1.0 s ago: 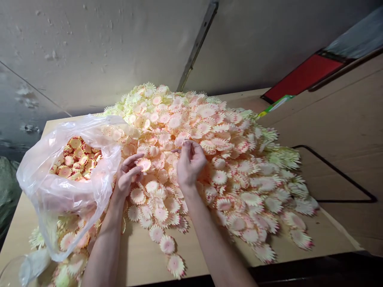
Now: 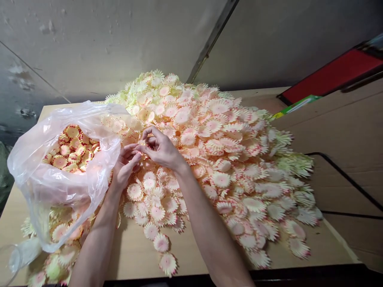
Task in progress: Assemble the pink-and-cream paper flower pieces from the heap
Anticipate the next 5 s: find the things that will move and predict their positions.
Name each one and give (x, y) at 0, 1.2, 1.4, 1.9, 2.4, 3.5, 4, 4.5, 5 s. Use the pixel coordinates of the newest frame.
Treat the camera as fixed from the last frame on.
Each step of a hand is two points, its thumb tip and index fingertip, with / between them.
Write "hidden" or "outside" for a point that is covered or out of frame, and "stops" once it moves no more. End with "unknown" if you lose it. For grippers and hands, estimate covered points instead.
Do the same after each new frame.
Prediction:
stack of pink-and-cream paper flower pieces: (139, 147) (139, 152) (141, 157) (142, 149) (139, 153) (143, 148) (139, 153) (142, 150) (140, 155)
left hand: (141, 155)/(138, 148) (139, 157)/(133, 159) (142, 156)/(132, 152) (142, 155)/(135, 151) (143, 158)/(140, 157) (141, 153)/(143, 153) (145, 157)/(144, 156) (141, 154)/(139, 161) (136, 152)/(142, 158)
right hand: (135, 149)/(143, 142) (160, 147)/(166, 140) (154, 150)/(156, 140) (139, 143)/(150, 150) (136, 155)/(155, 161) (150, 147)/(151, 145) (139, 154)/(163, 156) (157, 142)/(160, 148) (152, 152)/(152, 153)

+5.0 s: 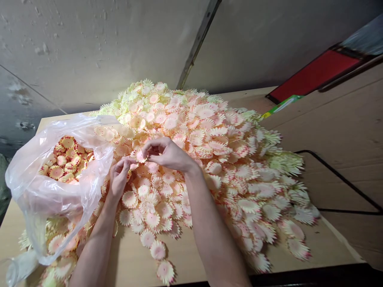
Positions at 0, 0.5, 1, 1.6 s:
left hand: (129, 160)/(135, 166) (130, 159)/(137, 165) (136, 164)/(134, 167) (136, 164)/(133, 168)
right hand: (143, 159)/(143, 160) (135, 155)/(140, 146) (141, 141)/(141, 150) (137, 152)/(135, 157)

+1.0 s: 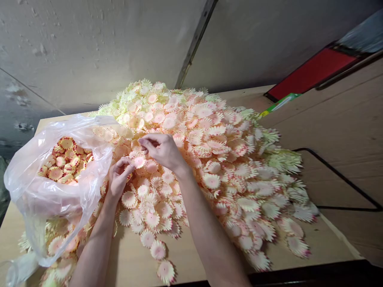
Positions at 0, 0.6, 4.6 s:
right hand: (140, 141)/(140, 150) (136, 152)/(134, 157) unknown

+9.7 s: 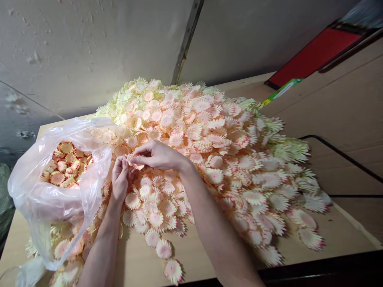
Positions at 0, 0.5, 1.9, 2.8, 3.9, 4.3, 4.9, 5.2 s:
right hand: (127, 163)/(133, 167) (144, 147)/(142, 143) (134, 145)/(145, 150) (120, 161)/(138, 164) (125, 171)/(139, 166) (132, 163)/(135, 161) (143, 148)/(141, 147) (130, 157)/(141, 160)

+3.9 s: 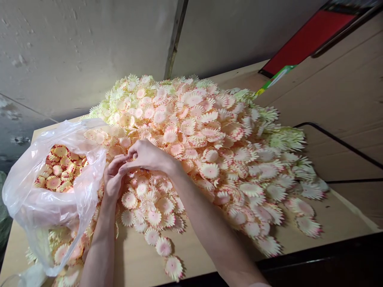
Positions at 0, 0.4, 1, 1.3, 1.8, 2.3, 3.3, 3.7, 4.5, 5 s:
left hand: (126, 168)/(124, 160) (124, 162)/(121, 163) (119, 162)/(123, 162) (126, 164)/(121, 159) (127, 165)/(123, 160) (130, 169)/(126, 168) (128, 166)/(122, 156) (126, 165)/(123, 160) (118, 163)/(122, 168) (128, 166)/(124, 160)
right hand: (119, 172)/(134, 166) (126, 164)/(130, 162) (136, 147)/(135, 147) (124, 158)/(136, 160) (118, 163)/(136, 163) (130, 140)/(143, 145) (119, 163)/(139, 162) (121, 165)/(133, 164) (129, 151)/(141, 153) (120, 165)/(138, 163)

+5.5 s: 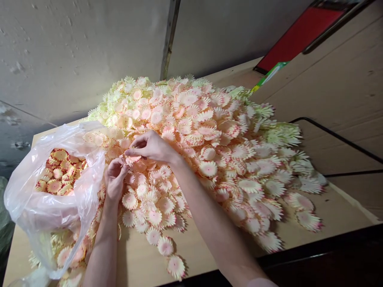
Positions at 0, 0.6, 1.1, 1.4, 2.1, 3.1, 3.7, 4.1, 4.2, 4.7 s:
stack of pink-and-cream paper flower pieces: (126, 160) (126, 162) (126, 164) (125, 165) (124, 173) (125, 161) (122, 162) (128, 162) stops
left hand: (127, 166)/(124, 166) (126, 166)/(120, 163) (128, 169)/(123, 158) (124, 166)/(123, 162) (128, 172)/(126, 170) (127, 165)/(125, 163) (120, 163)/(124, 166) (128, 165)/(123, 159) (129, 165)/(125, 158) (130, 167)/(129, 164)
right hand: (122, 154)/(130, 155) (127, 164)/(129, 163) (123, 169)/(136, 166) (124, 171)/(134, 167) (133, 144)/(143, 148) (125, 165)/(132, 163) (134, 153)/(134, 148) (130, 167)/(134, 165) (129, 168)/(133, 166) (130, 177)/(142, 167)

